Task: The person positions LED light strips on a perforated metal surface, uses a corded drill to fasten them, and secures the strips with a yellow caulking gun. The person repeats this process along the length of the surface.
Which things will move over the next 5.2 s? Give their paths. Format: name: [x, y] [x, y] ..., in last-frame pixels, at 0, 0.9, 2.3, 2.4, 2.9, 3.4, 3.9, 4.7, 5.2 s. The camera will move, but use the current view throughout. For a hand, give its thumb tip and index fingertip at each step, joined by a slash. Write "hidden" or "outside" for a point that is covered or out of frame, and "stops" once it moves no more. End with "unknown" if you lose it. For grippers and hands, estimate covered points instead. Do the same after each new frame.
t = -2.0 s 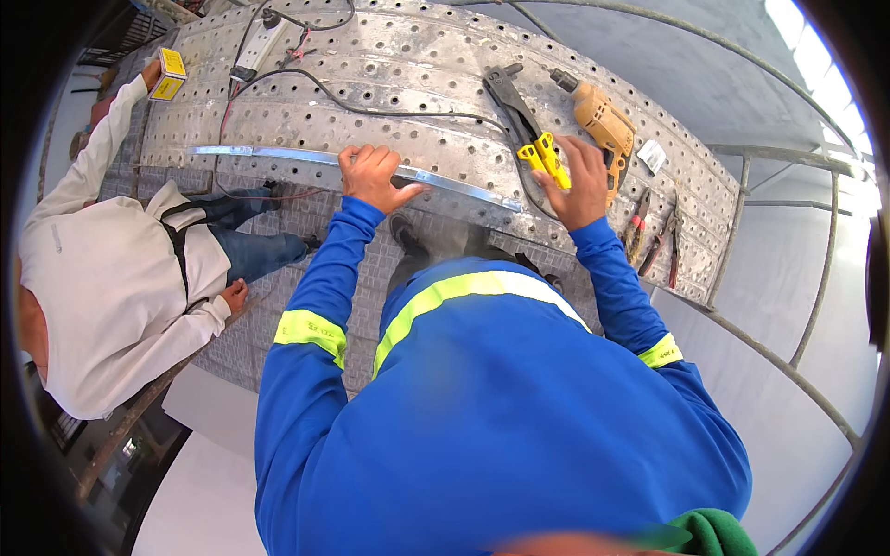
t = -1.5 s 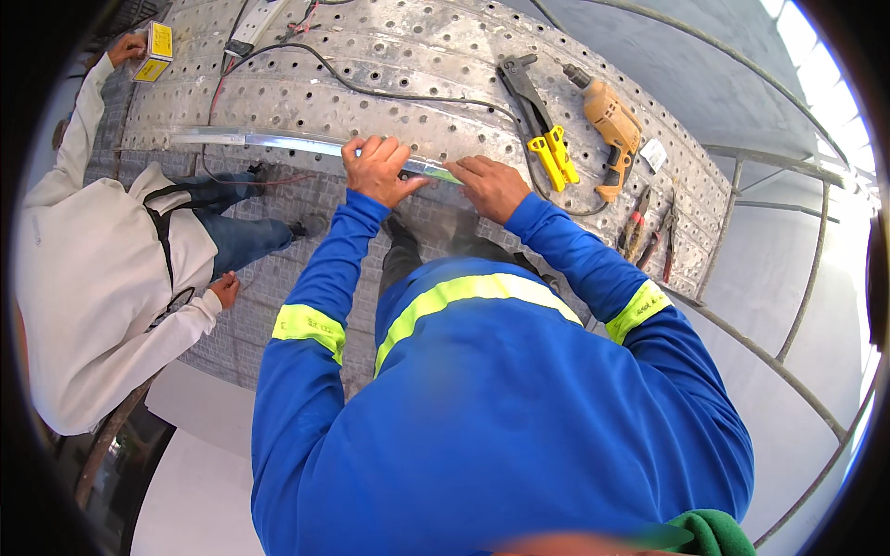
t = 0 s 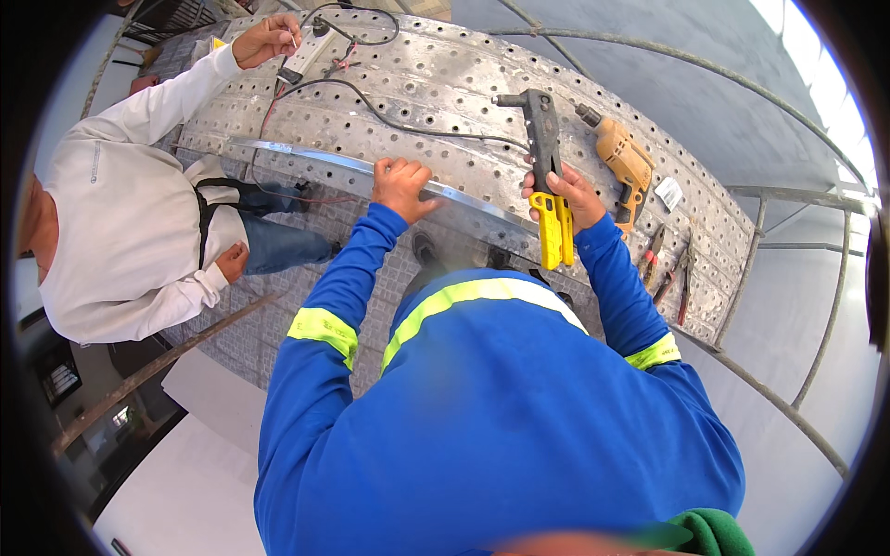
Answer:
hand riveter with yellow grips: [547, 174] [549, 190] [543, 187] [544, 184] [548, 176] [543, 148] [543, 51] [532, 128] [538, 129]
long shiny metal strip: [382, 171] [406, 162] stops
small blind rivet: [293, 43] hidden [506, 93] [514, 91] [522, 81] [514, 52] [497, 41] [463, 22] [485, 22]
left hand: [442, 203]/[426, 180] [380, 74]/[379, 77] [505, 75]/[517, 74] [512, 73]/[528, 72] [528, 67]/[543, 62] [522, 54]/[540, 55] [442, 31]/[437, 37] outside [539, 5]/[567, 6]
right hand: [547, 174]/[529, 162] [548, 196]/[533, 181] [554, 187]/[536, 174] [557, 183]/[536, 168] [554, 185]/[540, 165] [565, 153]/[538, 128] [556, 100]/[546, 61] [555, 131]/[521, 109] [567, 135]/[525, 110]

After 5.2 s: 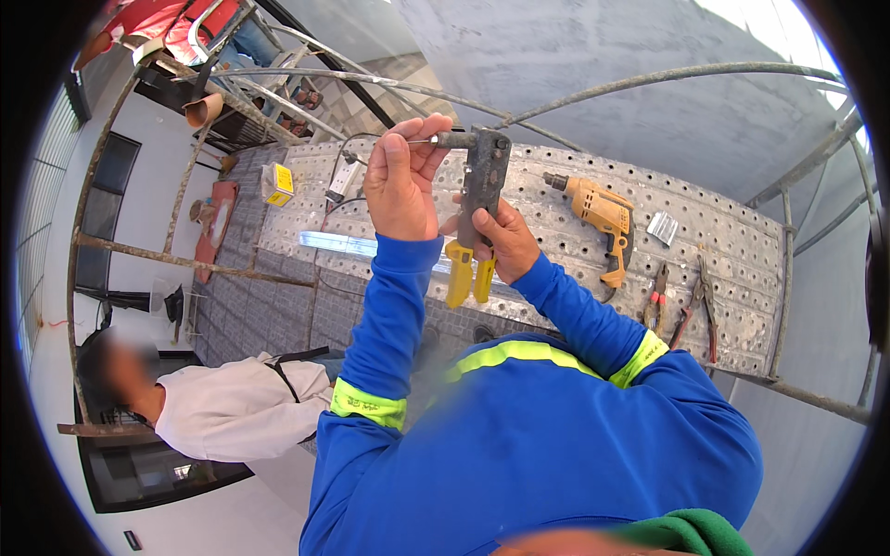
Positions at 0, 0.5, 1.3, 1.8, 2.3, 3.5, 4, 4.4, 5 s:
hand riveter with yellow grips: [477, 208] [488, 204] [539, 264] [532, 327] [509, 333] [499, 308] [504, 308] [512, 335] [500, 304]
long shiny metal strip: [369, 247] [369, 247] [369, 247] [365, 252] [351, 263] [336, 265] stops
small blind rivet: [423, 140] [450, 117] [521, 181] hidden hidden hidden hidden hidden hidden
left hand: [388, 137]/[415, 123] [456, 166]/[447, 138] [500, 313]/[501, 286] [468, 283]/[457, 247] [470, 292]/[459, 274] [477, 297]/[461, 280] stops
right hand: [478, 206]/[454, 198] [494, 194]/[469, 183] [557, 265]/[530, 225] [529, 318]/[531, 309] [487, 334]/[514, 312] [490, 321]/[495, 299] [495, 324]/[501, 296] [486, 332]/[513, 313] [486, 320]/[498, 298]

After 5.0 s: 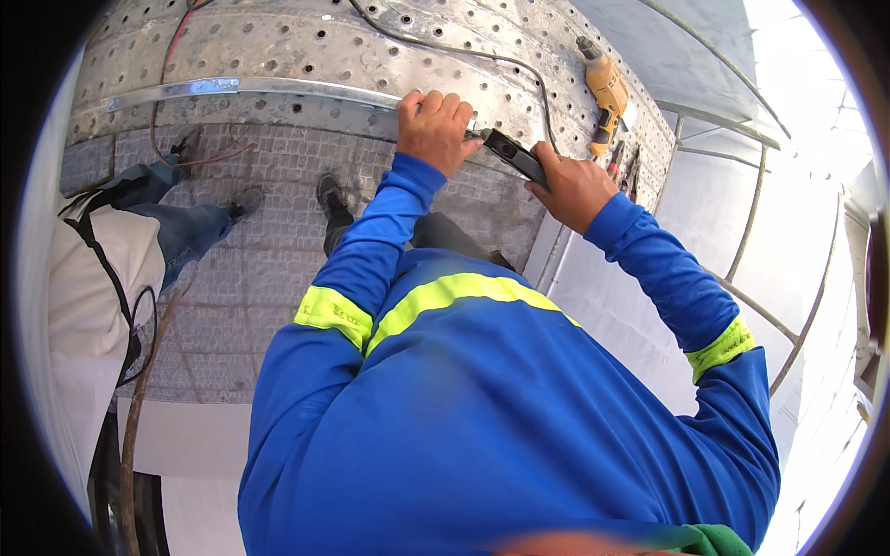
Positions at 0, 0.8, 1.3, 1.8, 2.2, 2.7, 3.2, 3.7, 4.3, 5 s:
hand riveter with yellow grips: [526, 163] [552, 188] [514, 23] [521, 36] stops
orange corded drill: [606, 86] [606, 86] [606, 86] [606, 86] [606, 86] [595, 78] [625, 73] [622, 142] [597, 180] [597, 181]
long shiny metal strip: [334, 92] [321, 91] [379, 98] [399, 104] [399, 110] [405, 116] [403, 121] [399, 119] stops
left hand: [478, 145]/[463, 120] [479, 146]/[468, 119] [490, 149]/[452, 123] [484, 149]/[443, 120] [478, 149]/[442, 122] [482, 146]/[447, 116] [481, 142]/[445, 110] [479, 143]/[454, 100] stops
right hand: [529, 186]/[541, 160] [533, 181]/[544, 164] [499, 39]/[518, 9] [498, 160]/[490, 128] [497, 159]/[483, 125] [590, 113]/[601, 117] [651, 108]/[634, 97] [648, 203]/[652, 149] [621, 234]/[639, 165] [621, 234]/[636, 163]

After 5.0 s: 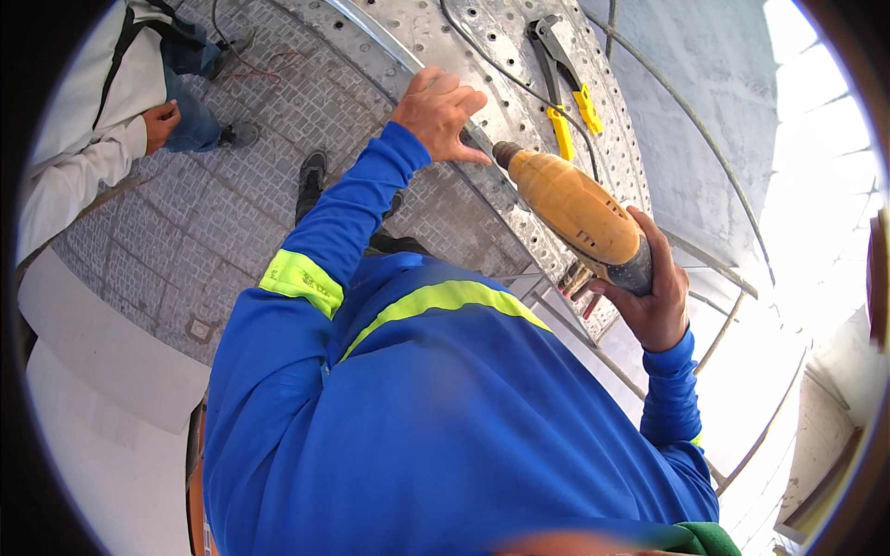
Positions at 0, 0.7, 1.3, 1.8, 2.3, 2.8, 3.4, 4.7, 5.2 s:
orange corded drill: [581, 215] [574, 212] [576, 196] [573, 196] [571, 196] [657, 189] [621, 202] [572, 209] [566, 204]
long shiny metal strip: [417, 67] [412, 69] [411, 66] [410, 65] [411, 67] [408, 69] [398, 71] [409, 67] [413, 68]
left hand: [482, 158]/[480, 101] [478, 154]/[476, 107] [473, 150]/[477, 106] [472, 149]/[478, 105] [472, 150]/[476, 107] [480, 157]/[474, 108] [467, 158]/[455, 109] [474, 154]/[468, 112] [473, 150]/[470, 111]
right hand: [587, 288]/[630, 208] [586, 284]/[627, 208] [597, 268]/[627, 185] [599, 263]/[623, 178] [599, 259]/[616, 173] [671, 266]/[704, 201] [631, 235]/[609, 221] [589, 281]/[624, 197] [596, 269]/[614, 185]

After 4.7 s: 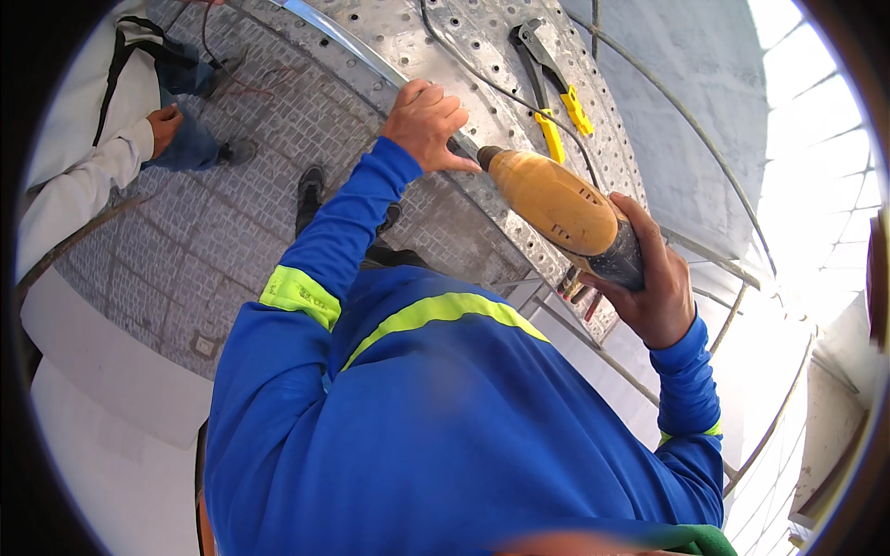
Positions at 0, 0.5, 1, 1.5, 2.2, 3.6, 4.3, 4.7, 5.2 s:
orange corded drill: [563, 211] [556, 206] [546, 205] [547, 204] [554, 188] [629, 190] [604, 185] [619, 191] [623, 182]
long shiny metal strip: [398, 79] [401, 79] [403, 81] [402, 80] [403, 81] [390, 89] [395, 87] [392, 88] [379, 77]
left hand: [467, 162]/[458, 121] [465, 158]/[460, 119] [464, 159]/[461, 120] [462, 156]/[461, 121] [469, 159]/[458, 122] [461, 169]/[445, 124] [448, 158]/[437, 118] [447, 158]/[434, 126] [447, 161]/[431, 127]
right hand: [585, 283]/[615, 196] [591, 270]/[603, 185] [605, 264]/[588, 180] [608, 253]/[587, 182] [618, 237]/[590, 155] [637, 221]/[618, 207] [606, 209]/[608, 207] [604, 207]/[626, 205] [466, 182]/[465, 146]

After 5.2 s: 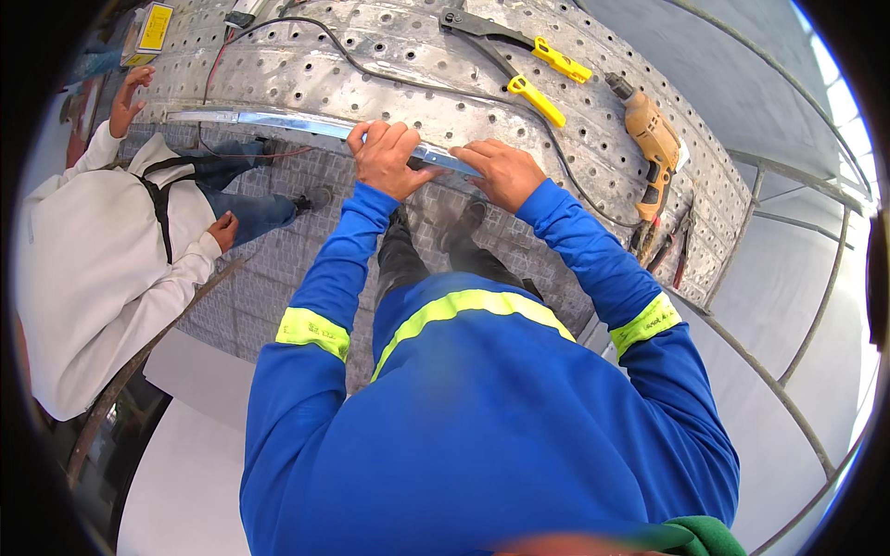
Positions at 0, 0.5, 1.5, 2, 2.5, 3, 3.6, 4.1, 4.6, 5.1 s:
hand riveter with yellow grips: [516, 56] [516, 56] [508, 46] [554, 129] [526, 196] [514, 150] [525, 160] [540, 163] [535, 166] [541, 159]
long shiny metal strip: [345, 131] [342, 129] [360, 128] [362, 123] [367, 123] [372, 119] [379, 122] stops
left hand: [446, 170]/[413, 148] [453, 170]/[420, 140] [465, 169]/[423, 134] [471, 170]/[428, 127] [474, 167]/[430, 130] [474, 166]/[433, 127] [482, 168]/[436, 129] [489, 166]/[436, 124] stops
right hand: [471, 183]/[453, 151] [478, 183]/[452, 146] [490, 65]/[494, 13] [538, 125]/[518, 95] [495, 205]/[514, 156] [513, 179]/[502, 146] [510, 190]/[504, 146] [521, 185]/[517, 141] [520, 185]/[510, 144] [508, 175]/[516, 132]

